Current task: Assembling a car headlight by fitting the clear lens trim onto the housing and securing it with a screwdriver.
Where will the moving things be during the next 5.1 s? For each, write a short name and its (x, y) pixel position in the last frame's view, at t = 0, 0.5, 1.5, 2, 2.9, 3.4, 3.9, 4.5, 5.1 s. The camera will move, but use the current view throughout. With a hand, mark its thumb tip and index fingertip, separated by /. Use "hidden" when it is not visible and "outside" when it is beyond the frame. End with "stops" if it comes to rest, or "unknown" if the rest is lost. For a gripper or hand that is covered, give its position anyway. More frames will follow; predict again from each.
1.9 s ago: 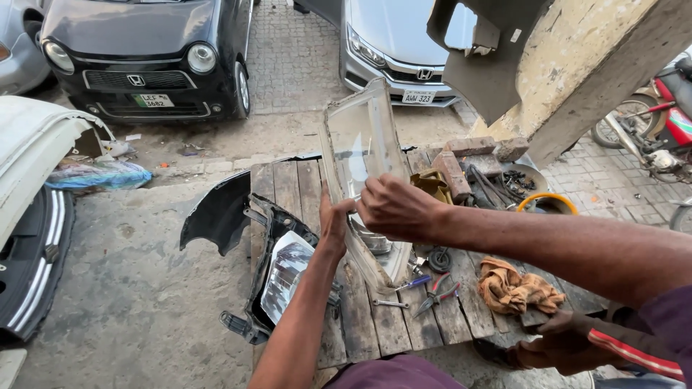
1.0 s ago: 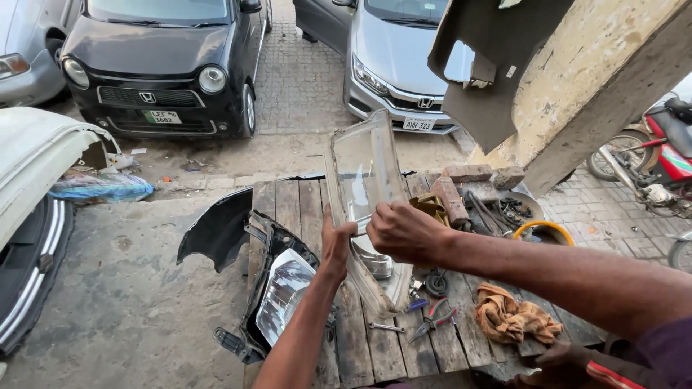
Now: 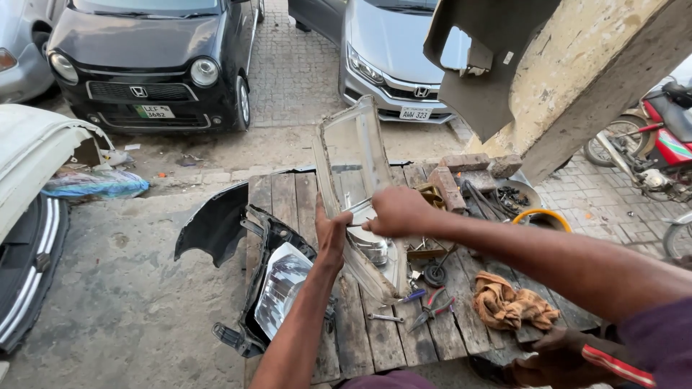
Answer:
clear headlight lens with chrome insert: (359, 197) (362, 197) (357, 194) (352, 189) (349, 180) (349, 182) (353, 183) (356, 204) (353, 207)
red-handled screwdriver: (364, 225) (360, 224) (357, 225) (347, 226) (349, 227) (346, 228) (345, 225) (360, 243) (361, 246)
left hand: (350, 220)/(319, 194) (348, 221)/(319, 196) (345, 220)/(313, 195) (340, 220)/(310, 194) (343, 217)/(333, 216) (344, 217)/(334, 208) (341, 219)/(334, 209) (348, 234)/(318, 223) (351, 235)/(318, 219)
right hand: (366, 232)/(385, 222) (366, 221)/(380, 227) (359, 221)/(373, 236) (362, 235)/(369, 232) (372, 233)/(373, 230) (372, 233)/(370, 231) (377, 234)/(366, 227) (374, 244)/(375, 251) (363, 247)/(380, 249)

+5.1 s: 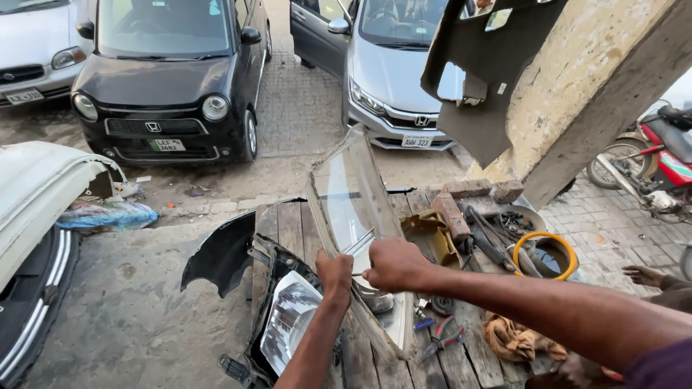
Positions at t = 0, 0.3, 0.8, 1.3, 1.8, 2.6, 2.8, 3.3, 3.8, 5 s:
clear headlight lens with chrome insert: (356, 236) (357, 234) (354, 231) (354, 234) (351, 226) (341, 238) (349, 243) (345, 244) (348, 237) (342, 201)
red-handled screwdriver: (363, 274) (361, 270) (359, 271) (361, 270) (367, 266) (450, 267) (441, 249) (412, 237) (415, 228) (418, 211)
left hand: (354, 263)/(321, 248) (353, 261)/(320, 246) (353, 264)/(319, 247) (351, 264)/(318, 246) (343, 256)/(314, 239) (331, 267)/(323, 255) (331, 275)/(328, 264) (331, 297)/(322, 296) (337, 285)/(331, 277) (327, 248)/(320, 216)
right hand: (366, 275)/(383, 276) (390, 276)/(391, 275) (386, 276)/(388, 273) (390, 277)/(386, 271) (370, 263)/(383, 277) (445, 274)/(443, 275) (434, 259)/(438, 265) (415, 246)/(413, 243) (412, 231)/(416, 235) (408, 225)/(406, 217)

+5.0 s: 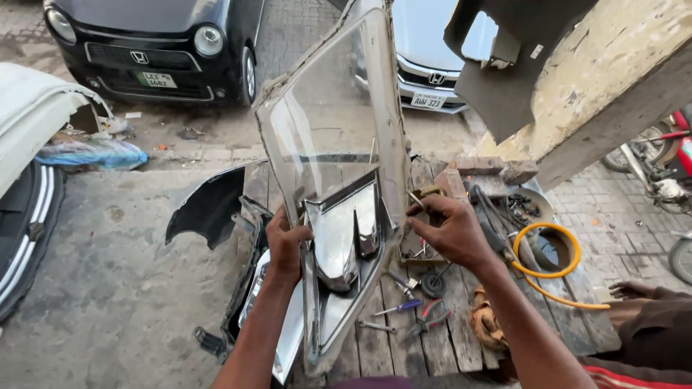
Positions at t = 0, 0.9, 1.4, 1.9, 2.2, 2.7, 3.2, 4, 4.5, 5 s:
clear headlight lens with chrome insert: (335, 184) (312, 157) (314, 154) (328, 151) (324, 147) (330, 160) (306, 172) (302, 181) (301, 178) (293, 194)
red-handled screwdriver: (423, 205) (426, 235) (423, 246) (416, 231) (412, 240) (414, 230) (398, 279) (380, 308) stops
long curved chrome trim strip: (361, 241) (361, 241) (361, 241) (361, 241) (361, 241) (361, 241) (361, 241) (361, 241) (365, 257) (395, 231)
left hand: (314, 237)/(309, 198) (294, 245)/(282, 174) (294, 244)/(283, 193) (297, 246)/(282, 172) (295, 245)/(277, 181) (296, 243)/(281, 175) (287, 229)/(277, 196) (276, 231)/(265, 191) (274, 236)/(266, 196) (266, 244)/(261, 208)
right hand: (409, 221)/(408, 211) (413, 236)/(402, 225) (415, 239)/(404, 232) (408, 234)/(404, 225) (401, 235)/(400, 226) (403, 232)/(407, 217) (389, 286)/(393, 284) (369, 285)/(368, 288) (375, 275)/(377, 266) (392, 236)/(392, 225)

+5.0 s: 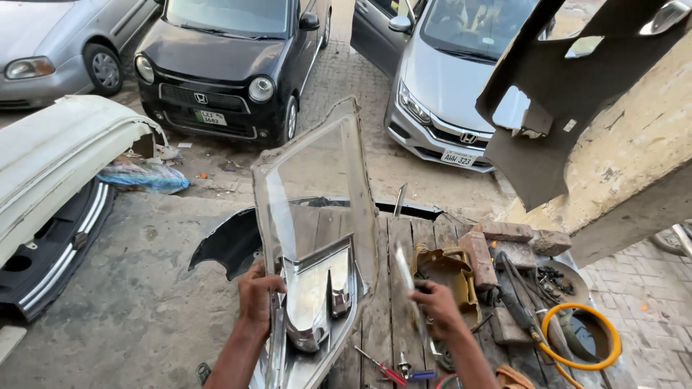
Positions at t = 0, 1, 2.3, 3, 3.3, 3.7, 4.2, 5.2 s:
clear headlight lens with chrome insert: (317, 243) (322, 287) (355, 319) (356, 317) (353, 316) (352, 344) (359, 339) (372, 339)
long curved chrome trim strip: (413, 294) (463, 306) (389, 320) (439, 265) (477, 249) (470, 238) (420, 304) (369, 310)
left hand: (283, 290)/(285, 253) (282, 319)/(286, 295) (317, 349)/(314, 306) (317, 346)/(312, 303) (315, 330)/(308, 296) (320, 316)/(320, 314) (335, 306)/(327, 311) (354, 311)/(351, 311)
right hand: (411, 297)/(411, 285) (454, 283)/(441, 246) (372, 304)/(383, 303) (440, 249)/(446, 245) (478, 238)/(487, 236) (472, 249)/(468, 240) (421, 310)/(396, 313) (366, 322)/(348, 327)

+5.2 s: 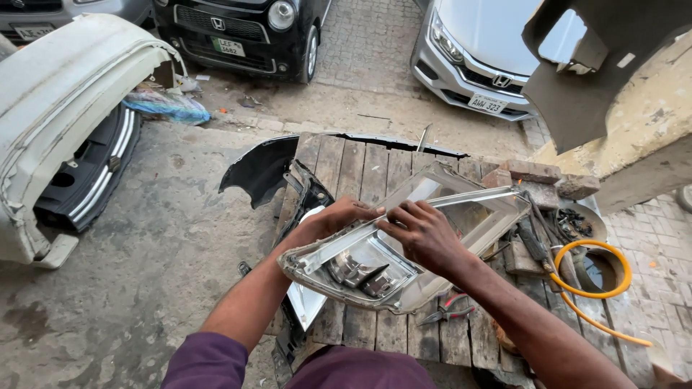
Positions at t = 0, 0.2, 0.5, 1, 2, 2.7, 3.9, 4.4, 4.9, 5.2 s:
clear headlight lens with chrome insert: (400, 243) (398, 239) (398, 230) (400, 234) (381, 224) (354, 196) (392, 161) (391, 164) (387, 165) (391, 173)
red-handled screwdriver: (411, 290) (411, 290) (411, 290) (411, 290) (411, 290) (411, 290) (401, 205) (388, 206) (392, 204) (399, 209)
long curved chrome trim strip: (402, 213) (389, 205) (412, 191) (374, 215) (435, 198) (393, 261) (368, 287) stops
left hand: (386, 217)/(381, 220) (384, 213)/(377, 218) (378, 211)/(371, 211) (383, 213)/(376, 213) (363, 210)/(356, 213) (336, 198)/(320, 184) (368, 167)/(349, 146) (369, 168)/(348, 149) (373, 180)/(352, 135) (375, 185)/(363, 147)
right hand: (398, 225)/(381, 228) (403, 210)/(392, 211) (419, 181)/(423, 179) (375, 208)/(380, 210) (425, 212)/(420, 194) (388, 263)/(380, 255) (396, 214)/(397, 195) (382, 214)/(384, 202) (397, 218)/(399, 214) (396, 211)/(398, 210)

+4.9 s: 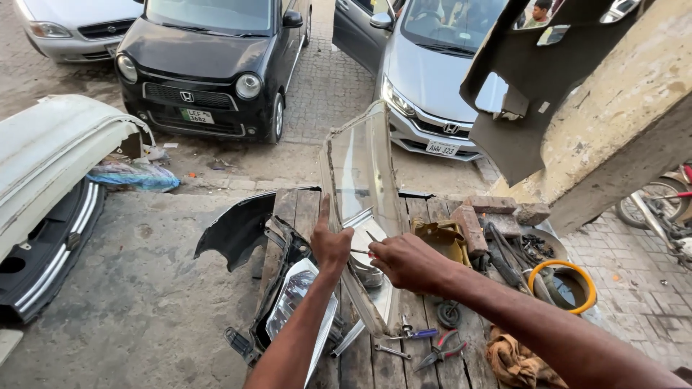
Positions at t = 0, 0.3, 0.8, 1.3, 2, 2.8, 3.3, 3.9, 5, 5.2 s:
clear headlight lens with chrome insert: (361, 216) (366, 223) (362, 226) (361, 234) (369, 226) (357, 216) (364, 214) (354, 204) (350, 181) (350, 188)
red-handled screwdriver: (371, 253) (378, 256) (374, 264) (374, 268) (374, 267) (414, 243) (424, 247) (400, 269) (377, 265) (380, 276)
left hand: (350, 231)/(326, 193) (352, 236)/(337, 202) (343, 241)/(324, 204) (346, 247)/(333, 214) (347, 248)/(337, 211) (340, 237)/(314, 202) (355, 226)/(306, 219) (349, 228)/(339, 213) (341, 222)/(317, 194) (343, 222)/(313, 194)
right hand: (377, 265)/(378, 261) (375, 259)/(377, 258) (372, 276)/(366, 260) (372, 279)/(365, 266) (397, 281)/(381, 274) (394, 252)/(403, 245) (414, 252)/(420, 256) (396, 282)/(384, 261) (371, 273)/(368, 267) (378, 266)/(373, 283)

